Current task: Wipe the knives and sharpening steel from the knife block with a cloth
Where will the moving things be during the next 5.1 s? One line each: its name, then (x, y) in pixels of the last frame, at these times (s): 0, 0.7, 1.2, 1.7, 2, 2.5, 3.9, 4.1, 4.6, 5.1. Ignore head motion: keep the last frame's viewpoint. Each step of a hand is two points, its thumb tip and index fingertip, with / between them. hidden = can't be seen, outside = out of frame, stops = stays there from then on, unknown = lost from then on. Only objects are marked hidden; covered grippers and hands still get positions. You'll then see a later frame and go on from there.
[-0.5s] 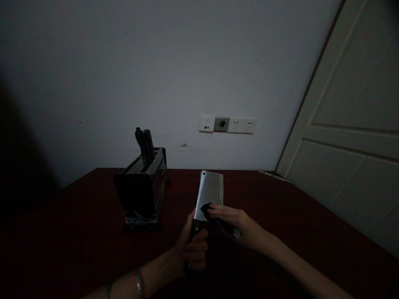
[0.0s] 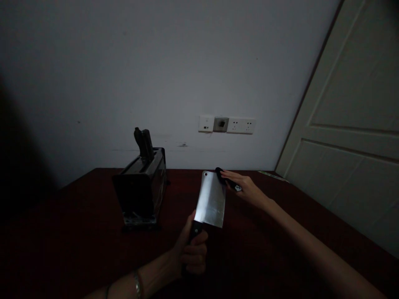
steel cleaver with black handle: (208, 209) (208, 208) (207, 209) (207, 209) (207, 210) (209, 204) (209, 200) stops
black and gray cloth: (228, 180) (229, 238) (228, 226) (218, 177) (211, 191) (213, 229) (215, 215) (215, 213) (216, 215) (213, 229)
right hand: (229, 185)/(220, 177) (233, 249)/(215, 227) (230, 228)/(217, 216) (223, 182)/(212, 170) (219, 196)/(201, 184) (215, 235)/(199, 221) (217, 216)/(203, 208) (218, 215)/(205, 209) (212, 216)/(203, 207) (213, 228)/(197, 221)

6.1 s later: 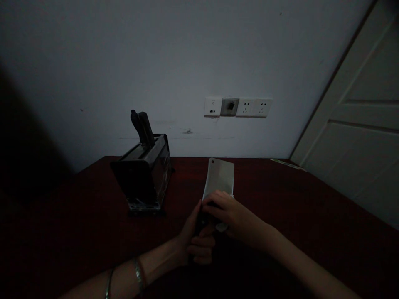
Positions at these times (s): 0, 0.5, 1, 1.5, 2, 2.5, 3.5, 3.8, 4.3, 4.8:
black and gray cloth: (216, 222) (217, 220) (221, 218) (218, 219) (217, 222) (215, 223) (227, 204) (224, 201) (218, 221) (221, 222)
right hand: (216, 220)/(201, 212) (220, 218)/(203, 213) (220, 216)/(208, 220) (217, 219)/(203, 218) (215, 221)/(203, 221) (213, 222)/(201, 220) (222, 210)/(212, 207) (218, 206)/(206, 196) (219, 218)/(203, 213) (221, 221)/(206, 219)

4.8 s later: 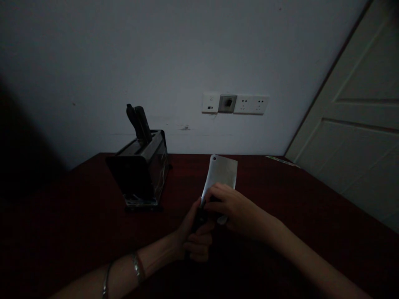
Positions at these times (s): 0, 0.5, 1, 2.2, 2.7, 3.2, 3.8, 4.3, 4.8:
steel cleaver with black handle: (216, 184) (217, 185) (214, 184) (213, 185) (213, 186) (211, 191) (219, 187) (220, 189) (215, 184)
black and gray cloth: (217, 216) (218, 216) (217, 214) (216, 215) (214, 214) (225, 197) (238, 188) (249, 179) (248, 180)
left hand: (202, 201)/(196, 232) (203, 202)/(197, 233) (201, 201)/(197, 231) (201, 200)/(197, 230) (200, 200)/(198, 230) (201, 199)/(201, 229) (208, 205)/(216, 223) (216, 211)/(216, 221) (222, 216)/(215, 216)
right hand: (217, 216)/(203, 214) (219, 214)/(205, 214) (218, 214)/(204, 212) (216, 213)/(202, 212) (212, 212)/(199, 208) (216, 196)/(209, 197) (227, 178)/(222, 174) (241, 167)/(236, 163) (240, 169)/(234, 166)

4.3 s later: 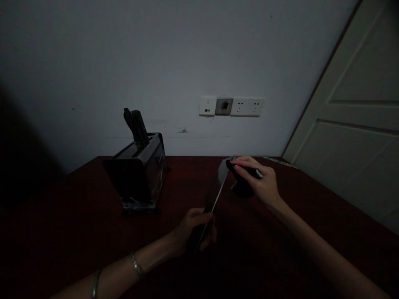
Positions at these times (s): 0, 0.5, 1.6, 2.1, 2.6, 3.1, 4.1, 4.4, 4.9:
steel cleaver with black handle: (217, 190) (212, 186) (200, 190) (200, 191) (201, 192) (200, 192) (199, 184) stops
black and gray cloth: (244, 179) (243, 181) (221, 197) (218, 202) (215, 214) (214, 215) (220, 205) (211, 194) (222, 194)
right hand: (236, 168)/(231, 164) (235, 170)/(229, 167) (215, 197)/(207, 195) (215, 203)/(203, 199) (217, 211)/(204, 212) (215, 211)/(206, 212) (222, 205)/(205, 205) (209, 195)/(197, 192) (218, 197)/(209, 201)

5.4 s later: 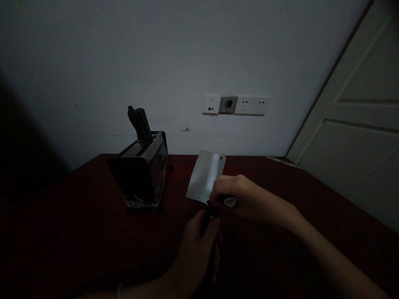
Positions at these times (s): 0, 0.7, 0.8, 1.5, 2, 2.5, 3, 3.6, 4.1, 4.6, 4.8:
steel cleaver with black handle: (205, 188) (204, 183) (204, 182) (206, 180) (209, 181) (206, 183) (206, 182) (208, 184) (207, 182) (207, 183) (204, 180)
black and gray cloth: (225, 200) (226, 203) (228, 204) (238, 196) (241, 207) (238, 208) (238, 209) (240, 210) (243, 209) (241, 210) (241, 211)
left hand: (220, 215)/(220, 228) (221, 217)/(221, 231) (222, 218)/(222, 230) (222, 218)/(221, 228) (225, 222)/(223, 230) (222, 219)/(223, 230) (220, 219)/(220, 229) (224, 222)/(222, 230) (222, 221)/(221, 228) (222, 222)/(221, 228) (219, 220)/(218, 225)
right hand: (223, 202)/(215, 208) (224, 204)/(215, 210) (224, 204)/(216, 211) (230, 202)/(217, 195) (239, 213)/(221, 213) (238, 214)/(215, 209) (237, 213)/(218, 218) (239, 213)/(220, 221) (239, 216)/(222, 223) unknown

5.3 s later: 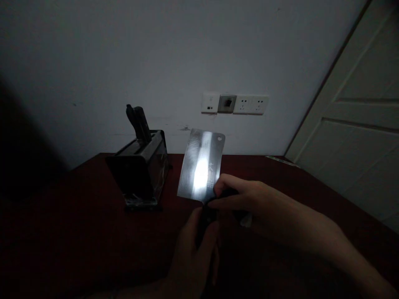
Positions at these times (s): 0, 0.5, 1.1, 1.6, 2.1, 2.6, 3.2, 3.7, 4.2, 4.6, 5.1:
steel cleaver with black handle: (201, 179) (204, 182) (203, 183) (201, 182) (200, 180) (204, 184) (208, 188) (209, 193) (210, 190) (213, 195) (220, 194)
black and gray cloth: (238, 209) (252, 203) hidden hidden (244, 273) stops
left hand: (218, 219)/(218, 226) (219, 218)/(219, 227) (219, 218)/(218, 229) (217, 213)/(217, 223) (214, 209)/(215, 225) (219, 213)/(220, 230) (232, 237)/(224, 224) (226, 238)/(227, 232) (228, 232)/(226, 229) (226, 239)/(228, 232) (233, 245)/(233, 236)
right hand: (233, 217)/(212, 220) (253, 211)/(233, 218) (216, 224)/(205, 219) (212, 269)/(199, 237) (217, 235)/(204, 221) (223, 196)/(219, 212) (223, 193)/(221, 207) (226, 191)/(224, 201) (227, 205)/(217, 219) (215, 215)/(219, 227) (219, 215)/(230, 231)

